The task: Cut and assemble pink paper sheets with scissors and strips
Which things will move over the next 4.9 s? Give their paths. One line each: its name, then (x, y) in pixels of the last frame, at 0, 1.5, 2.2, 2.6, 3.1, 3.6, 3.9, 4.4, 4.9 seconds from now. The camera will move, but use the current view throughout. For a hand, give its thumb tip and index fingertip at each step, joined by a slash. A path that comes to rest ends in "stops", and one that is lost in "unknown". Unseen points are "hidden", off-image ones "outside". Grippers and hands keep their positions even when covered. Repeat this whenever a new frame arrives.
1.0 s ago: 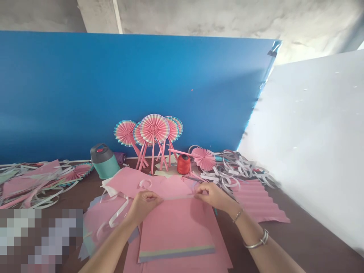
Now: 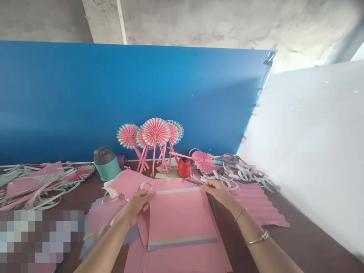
pink paper sheet with pastel striped edge: (181, 217) (181, 229) (179, 231) stops
white tape backing strip: (177, 190) (195, 200) (197, 202) stops
left hand: (156, 191)/(147, 201) (164, 196)/(164, 200) (162, 200)/(165, 202) (162, 200)/(167, 200) (162, 199)/(166, 202) stops
right hand: (201, 186)/(205, 192) (167, 195)/(163, 197) (166, 196)/(163, 202) (167, 198)/(163, 201) (167, 197)/(165, 201) (168, 194)/(163, 194) (168, 196)/(163, 195) (169, 196)/(167, 197) (167, 196)/(164, 200)

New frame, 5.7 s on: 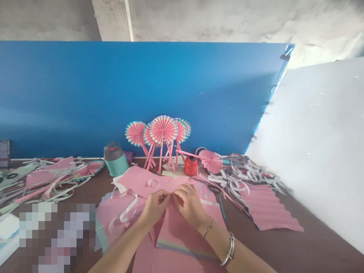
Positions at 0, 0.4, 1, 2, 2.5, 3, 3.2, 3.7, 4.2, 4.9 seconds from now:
pink paper sheet with pastel striped edge: (185, 229) (185, 229) (190, 206) (184, 227) stops
white tape backing strip: (206, 202) (207, 203) (200, 174) hidden hidden hidden hidden hidden hidden hidden
left hand: (171, 195)/(171, 201) (171, 196)/(171, 201) (161, 187)/(161, 193) (159, 201)/(158, 200) (157, 202)/(155, 204) (155, 204)/(164, 201) (160, 202)/(165, 208) (160, 203)/(168, 204) (165, 208)/(175, 209) (167, 209)/(176, 209)
right hand: (175, 196)/(171, 198) (174, 195)/(172, 200) (213, 169)/(211, 169) (198, 197)/(199, 203) (204, 191)/(205, 195) (217, 188)/(212, 189) (227, 183)/(219, 182) (236, 182)/(227, 178) (242, 177)/(235, 170) (247, 181)/(248, 177)

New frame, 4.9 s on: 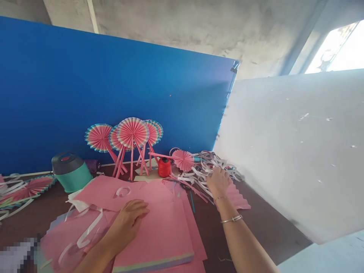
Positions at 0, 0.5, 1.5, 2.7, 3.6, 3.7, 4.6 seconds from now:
pink paper sheet with pastel striped edge: (156, 233) (156, 233) (155, 240) (158, 234) (164, 237) stops
left hand: (138, 217)/(149, 214) (139, 216)/(150, 214) (152, 208)/(155, 208) (130, 204)/(132, 208) (127, 211)/(132, 206) stops
right hand: (212, 174)/(214, 170) (216, 171)/(213, 167) (159, 216)/(145, 206) (165, 202)/(159, 204) (166, 201)/(161, 202) stops

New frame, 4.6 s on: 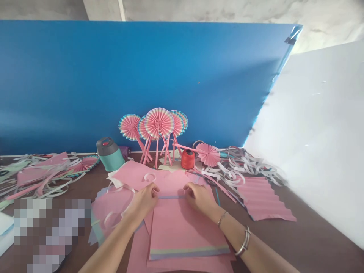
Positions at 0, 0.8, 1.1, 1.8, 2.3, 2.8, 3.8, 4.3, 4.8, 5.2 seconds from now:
left hand: (152, 196)/(158, 193) (152, 197)/(157, 194) (152, 197)/(157, 193) (152, 198)/(157, 193) (152, 199)/(158, 195) (150, 200)/(157, 192) (165, 211)/(172, 202) (161, 215)/(175, 198) stops

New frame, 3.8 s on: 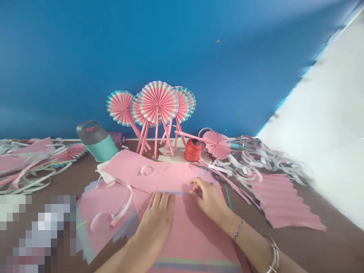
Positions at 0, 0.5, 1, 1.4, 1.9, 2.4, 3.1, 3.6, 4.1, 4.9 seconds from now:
left hand: (165, 210)/(174, 199) (160, 215)/(177, 195) (161, 215)/(176, 197) (161, 214)/(176, 196) (162, 215)/(176, 196) (159, 215)/(176, 196) (162, 209)/(175, 194) stops
right hand: (193, 192)/(189, 186) (195, 190)/(189, 187) (195, 192)/(188, 188) (197, 191)/(188, 185) (205, 179)/(202, 177) (199, 187)/(206, 184) (209, 176)/(201, 171) (209, 175)/(206, 179) (210, 177)/(208, 183) (211, 198)/(208, 203)

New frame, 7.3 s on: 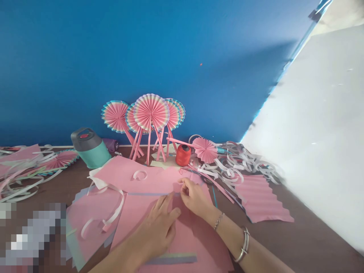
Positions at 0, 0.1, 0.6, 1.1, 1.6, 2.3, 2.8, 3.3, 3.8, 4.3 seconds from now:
pink paper sheet with pastel striped edge: (152, 227) (153, 228) (153, 227) (153, 226) (153, 226) (156, 226) (156, 230) (162, 232) stops
left hand: (167, 223)/(181, 214) (167, 223)/(180, 214) (167, 223)/(181, 215) (168, 224)/(180, 215) (168, 224)/(181, 211) (169, 224)/(181, 212) (168, 222)/(181, 214) (169, 221)/(180, 215) (178, 227)/(188, 212) (179, 228)/(185, 215)
right hand: (185, 193)/(178, 184) (185, 193)/(178, 184) (184, 193)/(178, 183) (184, 193)/(178, 183) (185, 192)/(179, 182) (190, 189)/(186, 183) (210, 178)/(207, 179) (225, 169)/(219, 166) (206, 175)/(201, 175) (216, 170)/(208, 167)

